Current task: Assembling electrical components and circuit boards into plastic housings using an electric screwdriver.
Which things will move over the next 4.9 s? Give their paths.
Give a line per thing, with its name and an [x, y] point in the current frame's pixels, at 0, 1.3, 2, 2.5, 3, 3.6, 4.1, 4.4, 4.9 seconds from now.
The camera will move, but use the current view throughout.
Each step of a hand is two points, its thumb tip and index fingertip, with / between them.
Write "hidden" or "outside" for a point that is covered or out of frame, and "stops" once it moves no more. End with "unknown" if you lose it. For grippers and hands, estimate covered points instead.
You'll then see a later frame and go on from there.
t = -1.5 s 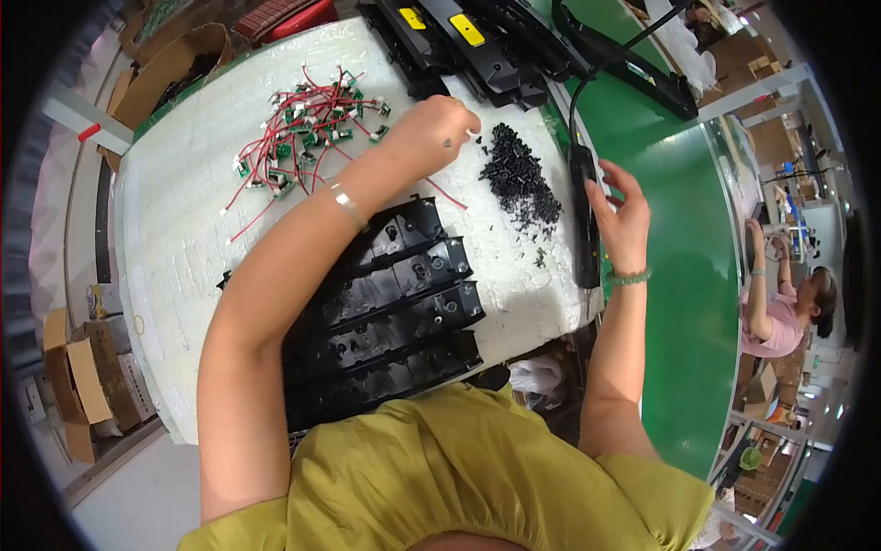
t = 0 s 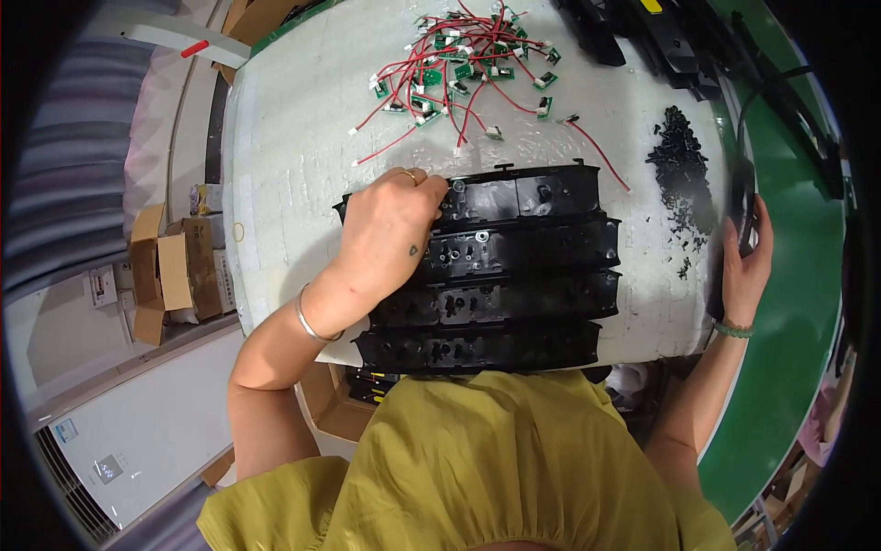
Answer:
left hand: [425, 207]/[430, 193] [446, 264]/[441, 248] [449, 264]/[445, 253] [651, 125]/[661, 125] [641, 140]/[656, 132] [446, 319]/[449, 307] [450, 311]/[452, 304] [452, 313]/[453, 306] [644, 129]/[647, 122]

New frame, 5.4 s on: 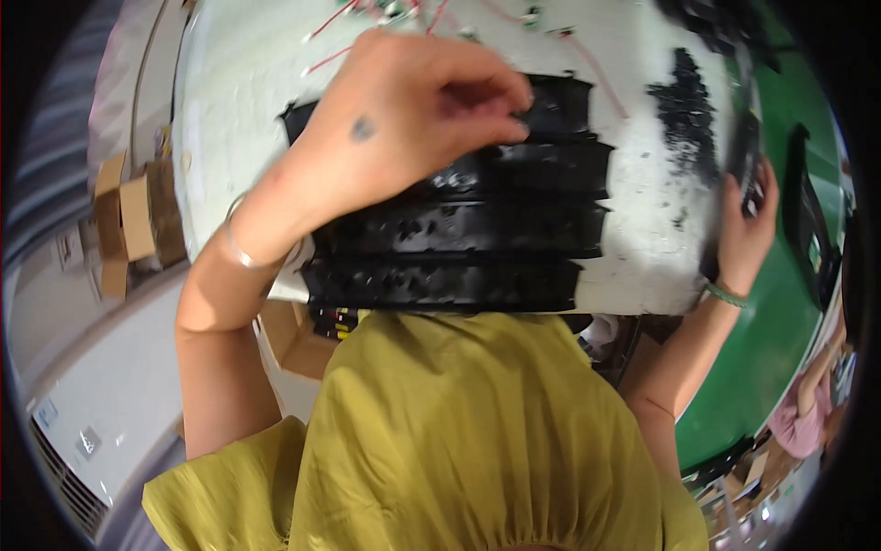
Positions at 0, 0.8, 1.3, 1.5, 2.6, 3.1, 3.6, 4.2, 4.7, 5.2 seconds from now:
black electric screwdriver: [746, 179] [740, 160] [783, 244] [810, 301] [768, 428] [746, 443] [752, 440] [744, 471] [392, 443] [354, 441]
green circuit board with red wire: [564, 32] [564, 32] [564, 32] [564, 32] [564, 32] [564, 32] [564, 32] [542, 63] [403, 296] [419, 275]
left hand: [502, 129]/[500, 108] [401, 290]/[397, 281] [420, 322]/[419, 267] [424, 306]/[430, 247] [597, 255]/[603, 236] [596, 260]/[601, 245] [617, 176]/[616, 138] [521, 64]/[520, 53] [394, 309]/[389, 299] [392, 298]/[399, 287]
right hand: [729, 173]/[756, 157] [730, 162]/[758, 151] [779, 228]/[782, 200] unknown

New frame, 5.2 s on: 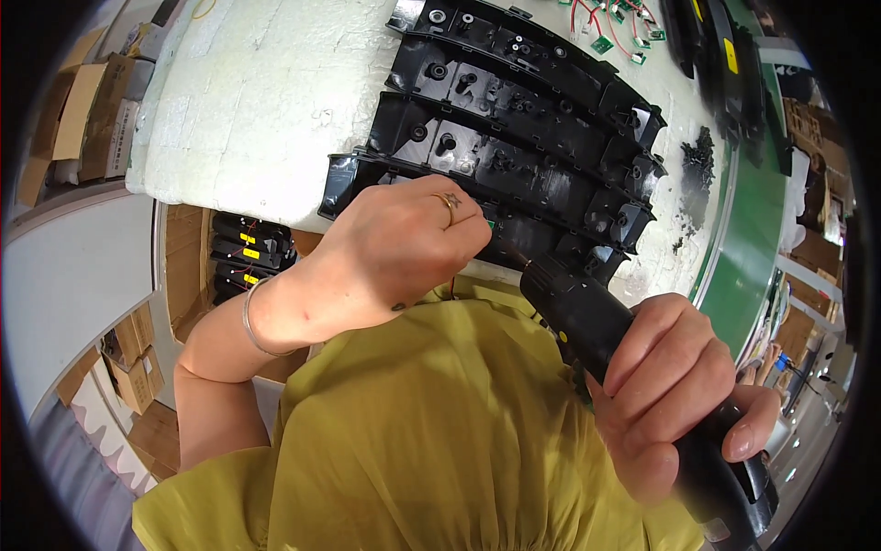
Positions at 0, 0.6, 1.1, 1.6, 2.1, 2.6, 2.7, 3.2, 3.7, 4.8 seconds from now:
black electric screwdriver: [650, 386] [608, 362] [644, 384] [770, 262] [777, 306] [766, 352] [758, 363] [650, 353] [593, 345] [773, 277]
left hand: [438, 246]/[459, 234] [447, 254]/[461, 241] [434, 254]/[460, 235] [477, 219]/[490, 198] [576, 205]/[601, 181] [607, 228]/[621, 208] [599, 236]/[612, 216] [452, 247]/[449, 206] [451, 238]/[448, 221] [459, 228]/[467, 188]
right hand: [645, 486]/[748, 454] [549, 491]/[670, 450] [597, 461]/[620, 437] [779, 237]/[796, 237] [811, 346]/[840, 324] unknown

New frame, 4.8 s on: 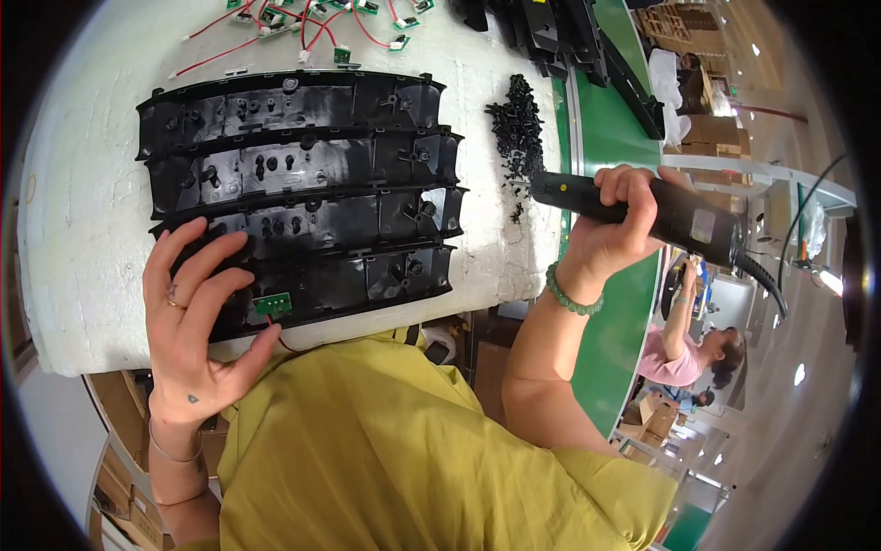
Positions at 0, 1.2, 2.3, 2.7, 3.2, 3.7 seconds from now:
black electric screwdriver: [640, 209] [536, 403] [298, 456] [615, 302] [641, 223] [647, 244]
left hand: [259, 321]/[242, 290] [332, 307]/[338, 289] [264, 317]/[260, 295] [247, 326]/[239, 301] [270, 299]/[268, 270] [331, 282]/[335, 250]
right hand: [640, 181]/[665, 164] [600, 519]/[682, 476] outside/[337, 532] [642, 339]/[697, 291] [644, 195]/[668, 182] [660, 222]/[687, 207]

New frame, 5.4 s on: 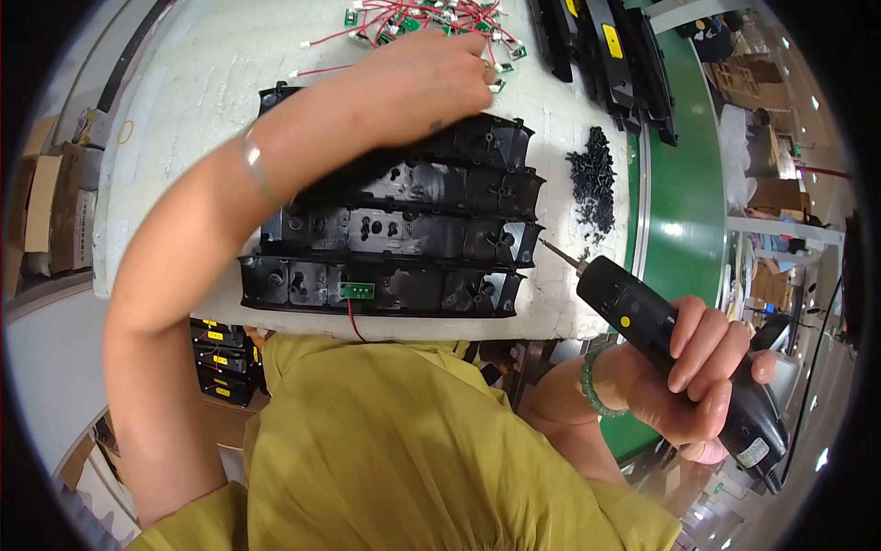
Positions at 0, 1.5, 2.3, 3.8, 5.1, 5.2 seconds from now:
black electric screwdriver: [681, 358] [518, 338] [438, 337] [708, 340] [700, 351] [704, 362]
left hand: [455, 112]/[474, 105] [358, 257]/[359, 251] [378, 254]/[379, 248] [573, 244]/[589, 216] [579, 274]/[590, 263] [575, 269]/[584, 258]
right hand: [719, 404]/[760, 372] [526, 394]/[623, 346] [384, 390]/[481, 346] [750, 363]/[771, 347] [749, 394]/[775, 368] [752, 403]/[776, 381]

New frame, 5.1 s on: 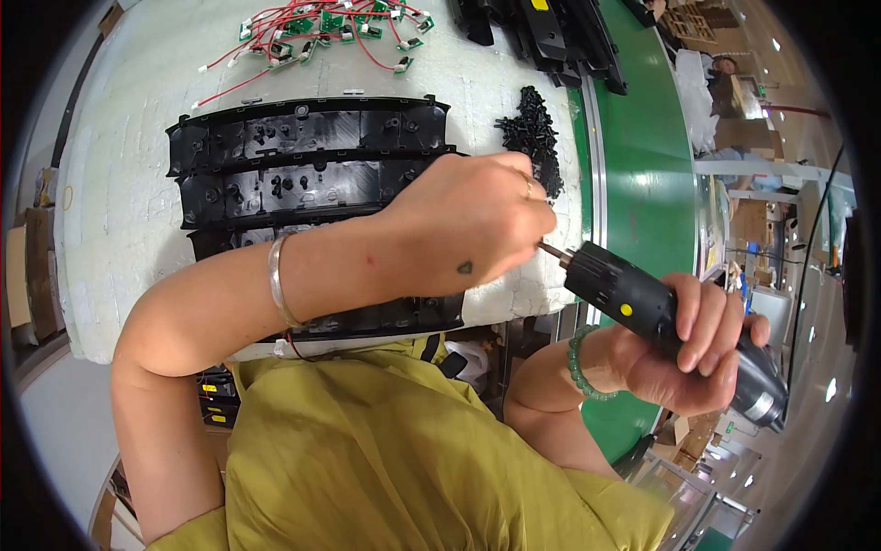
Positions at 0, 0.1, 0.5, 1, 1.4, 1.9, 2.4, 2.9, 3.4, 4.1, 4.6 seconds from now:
black electric screwdriver: [672, 324] [678, 336] [676, 343] [672, 353] [670, 350] [653, 342] [473, 273] [406, 250] [418, 256] [309, 342] [249, 346]
left hand: [520, 251]/[530, 237] [514, 246]/[522, 232] [501, 237]/[504, 224] [499, 244]/[501, 229] [483, 245]/[493, 236] [430, 235]/[441, 225] [269, 233]/[264, 224] [292, 265]/[289, 248] [296, 260]/[274, 260] [297, 262]/[289, 248] [300, 264]/[288, 254]

